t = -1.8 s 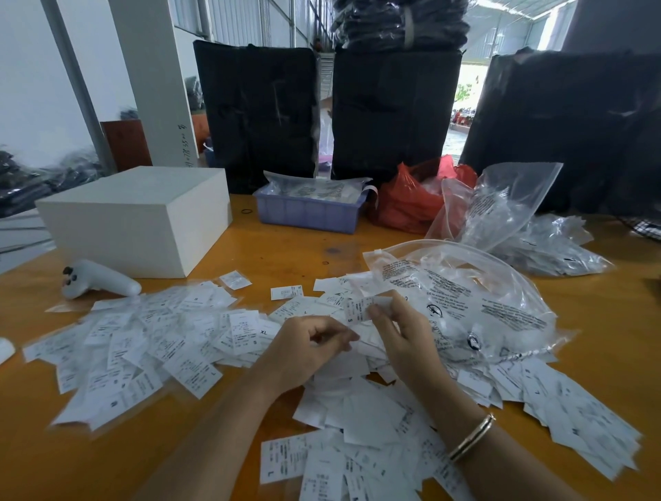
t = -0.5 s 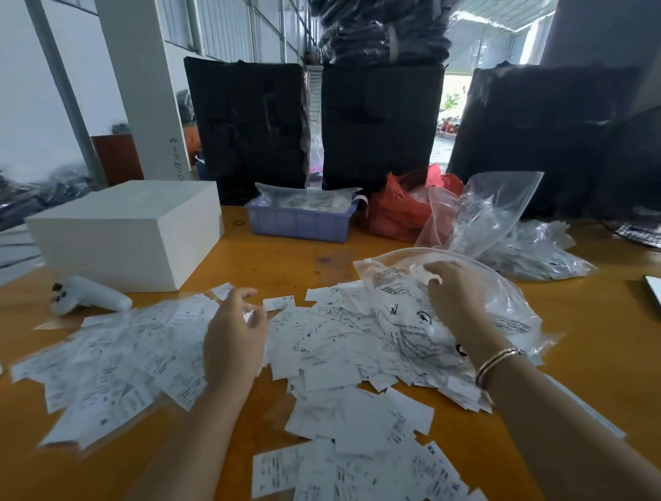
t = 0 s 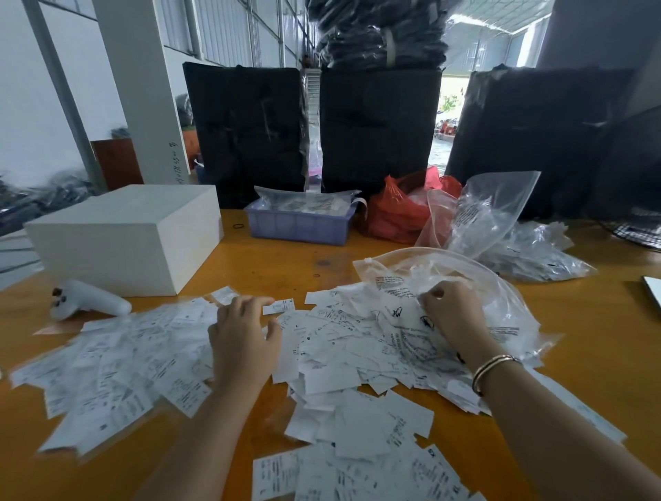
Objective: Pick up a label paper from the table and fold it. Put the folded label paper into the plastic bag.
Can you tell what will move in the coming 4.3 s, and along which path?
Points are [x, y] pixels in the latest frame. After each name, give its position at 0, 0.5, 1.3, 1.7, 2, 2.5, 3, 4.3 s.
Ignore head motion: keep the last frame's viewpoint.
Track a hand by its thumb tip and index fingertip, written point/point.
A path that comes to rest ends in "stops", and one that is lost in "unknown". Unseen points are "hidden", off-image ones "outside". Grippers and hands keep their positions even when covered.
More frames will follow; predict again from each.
white printed label: [241, 333] [228, 348] hidden hidden hidden hidden hidden hidden
white printed label: hidden hidden hidden hidden hidden [317, 310] [348, 324] [326, 337]
small clear plastic sleeve: hidden [364, 292] [268, 301] [274, 303] [273, 303] [291, 308] [324, 324] [326, 339]
left hand: [273, 316]/[268, 299] [309, 306]/[312, 303] [272, 295]/[276, 305] [278, 298]/[283, 308] [278, 299]/[283, 309] [296, 306]/[295, 310] [335, 335]/[324, 332] [330, 328]/[328, 327]
right hand: [426, 292]/[427, 301] [378, 280]/[377, 281] [303, 336]/[302, 341] [309, 329]/[304, 327] [292, 329]/[307, 324] [318, 313]/[323, 303] [366, 314]/[371, 315] [339, 337]/[333, 332]

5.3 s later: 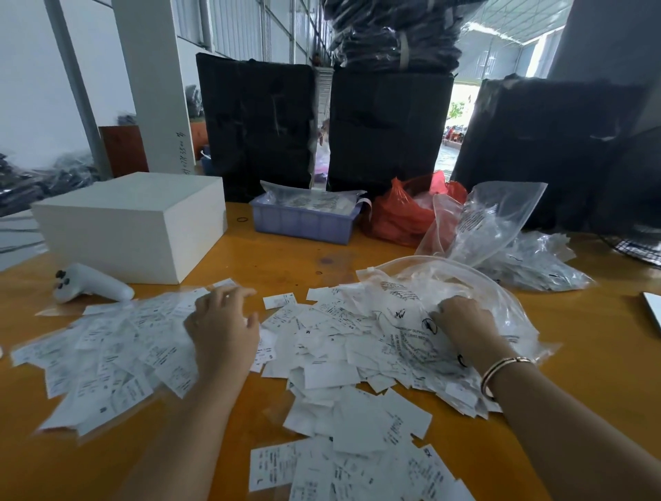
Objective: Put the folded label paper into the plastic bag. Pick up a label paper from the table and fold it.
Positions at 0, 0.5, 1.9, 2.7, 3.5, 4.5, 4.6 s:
white printed label: [260, 344] [229, 341] stops
white printed label: hidden hidden hidden hidden [354, 319] [342, 344] [343, 342]
small clear plastic sleeve: [260, 344] [231, 342] hidden hidden hidden hidden hidden
left hand: [250, 312]/[248, 291] [321, 338]/[330, 333] [278, 299]/[286, 299] [271, 295]/[277, 296] [323, 327]/[320, 300] [338, 335]/[345, 334] [334, 335]/[342, 334]
right hand: [435, 311]/[444, 323] [436, 271]/[432, 282] [310, 324]/[311, 323] [296, 332]/[313, 339] [363, 313]/[358, 324] [341, 331]/[340, 337] [347, 328]/[345, 332]

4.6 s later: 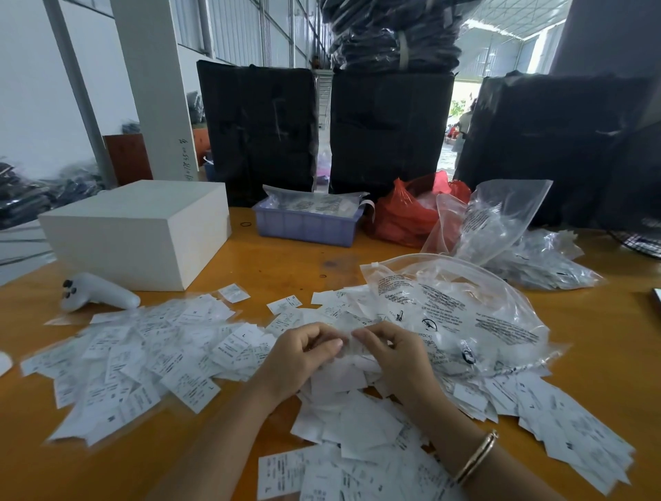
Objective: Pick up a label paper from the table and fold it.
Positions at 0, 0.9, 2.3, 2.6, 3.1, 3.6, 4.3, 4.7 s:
white printed label: [349, 346] [340, 337] [349, 332] [341, 338] [344, 327] [291, 316] [257, 335] [235, 346]
left hand: [340, 340]/[348, 339] [334, 329]/[339, 316] [338, 335]/[332, 333] [345, 339]/[342, 337] [339, 332]/[336, 329] [286, 302]/[286, 293] [282, 320]/[291, 306] [328, 323]/[329, 308]
right hand: [353, 332]/[350, 336] [350, 340]/[343, 339] [367, 328]/[363, 325] [351, 334]/[346, 326] [357, 331]/[355, 312] [397, 305]/[380, 279] [447, 308]/[427, 301] [343, 292]/[345, 296]

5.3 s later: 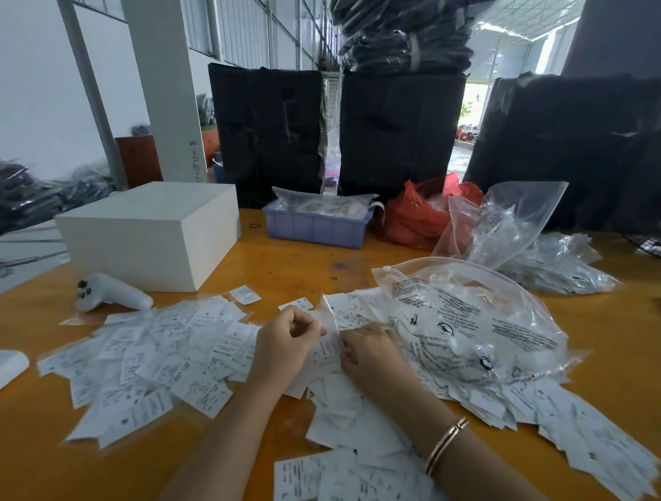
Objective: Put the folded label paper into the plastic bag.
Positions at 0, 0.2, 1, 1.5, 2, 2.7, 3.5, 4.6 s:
white printed label: hidden hidden [350, 322] [341, 329] [347, 334] [361, 308] [353, 331] [351, 344]
small clear plastic sleeve: [324, 317] [320, 319] [329, 326] [329, 329] [340, 335] [340, 333] [344, 339] [348, 347]
left hand: [317, 319]/[315, 326] [316, 320]/[315, 326] [337, 322]/[327, 307] [331, 316]/[327, 301] [342, 336]/[341, 324] [327, 315]/[335, 314] [332, 322]/[336, 320] [346, 336]/[347, 328]
right hand: [345, 345]/[342, 353] [340, 340]/[338, 341] [371, 330]/[351, 330] [350, 331]/[348, 341] [352, 333]/[348, 330] [380, 321]/[364, 310] [372, 328]/[360, 317] [360, 336]/[354, 306]

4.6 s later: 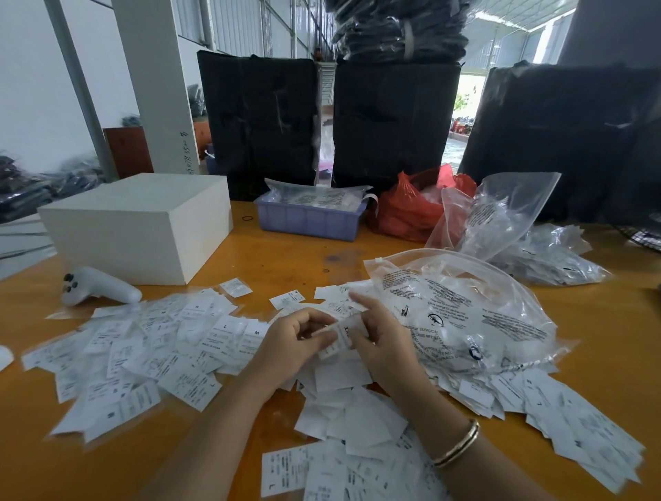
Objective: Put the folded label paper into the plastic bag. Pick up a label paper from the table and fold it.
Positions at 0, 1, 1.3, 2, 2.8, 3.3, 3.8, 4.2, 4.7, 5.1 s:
white printed label: [340, 336] [266, 308] [264, 343] [255, 340] [244, 335] stops
white printed label: hidden hidden hidden hidden hidden [373, 316] [354, 322] [347, 327] [347, 337] [336, 338]
small clear plastic sleeve: [337, 339] [266, 308] [264, 343] [255, 340] [244, 337] stops
left hand: [336, 328]/[337, 320] [264, 297]/[257, 285] [239, 321]/[229, 299] [294, 321]/[302, 307] [317, 317]/[320, 321] [321, 317]/[329, 317] [329, 322]/[337, 321] [329, 323]/[335, 325] [339, 332]/[343, 324] [334, 330]/[336, 313]
right hand: [350, 328]/[344, 298] [414, 265]/[403, 256] [456, 294]/[449, 294] [468, 297]/[463, 311] [343, 322]/[333, 304] [369, 314]/[368, 326] [357, 314]/[354, 315] [351, 319]/[349, 320] [346, 328]/[338, 318] [342, 330]/[338, 328]

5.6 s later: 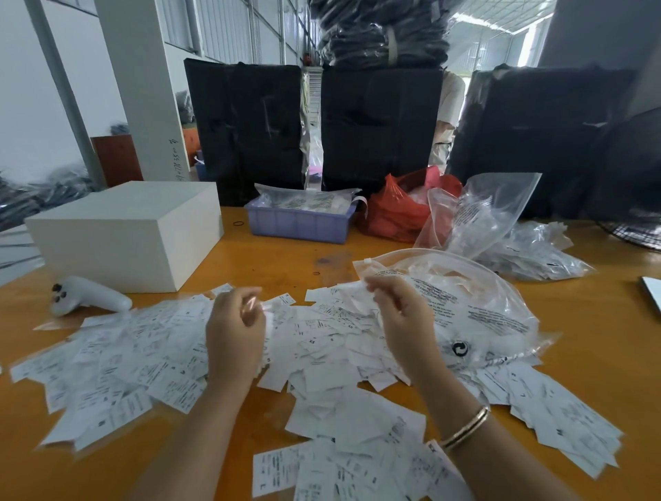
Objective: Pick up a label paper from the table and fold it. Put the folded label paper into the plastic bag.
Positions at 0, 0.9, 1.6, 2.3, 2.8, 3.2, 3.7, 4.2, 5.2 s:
large clear zip bag with black print: [451, 308] [448, 311] [452, 309] [459, 306] [475, 302] [478, 300] [481, 297] [475, 300] [475, 300]
white printed label: [260, 320] [234, 342] stops
left hand: [260, 303]/[259, 287] [299, 331]/[314, 328] [305, 323]/[308, 326] [309, 327]/[314, 332] [324, 347]/[323, 353] [324, 345]/[322, 352] [321, 337]/[319, 341] [321, 337]/[318, 344] [313, 330]/[312, 341]
right hand: [377, 289]/[363, 278] [441, 288]/[442, 308] [332, 298]/[324, 291] [347, 315]/[351, 285] [383, 309]/[382, 298] [362, 316]/[358, 309] [461, 262]/[445, 247] [345, 294]/[344, 280] [325, 463]/[304, 379]

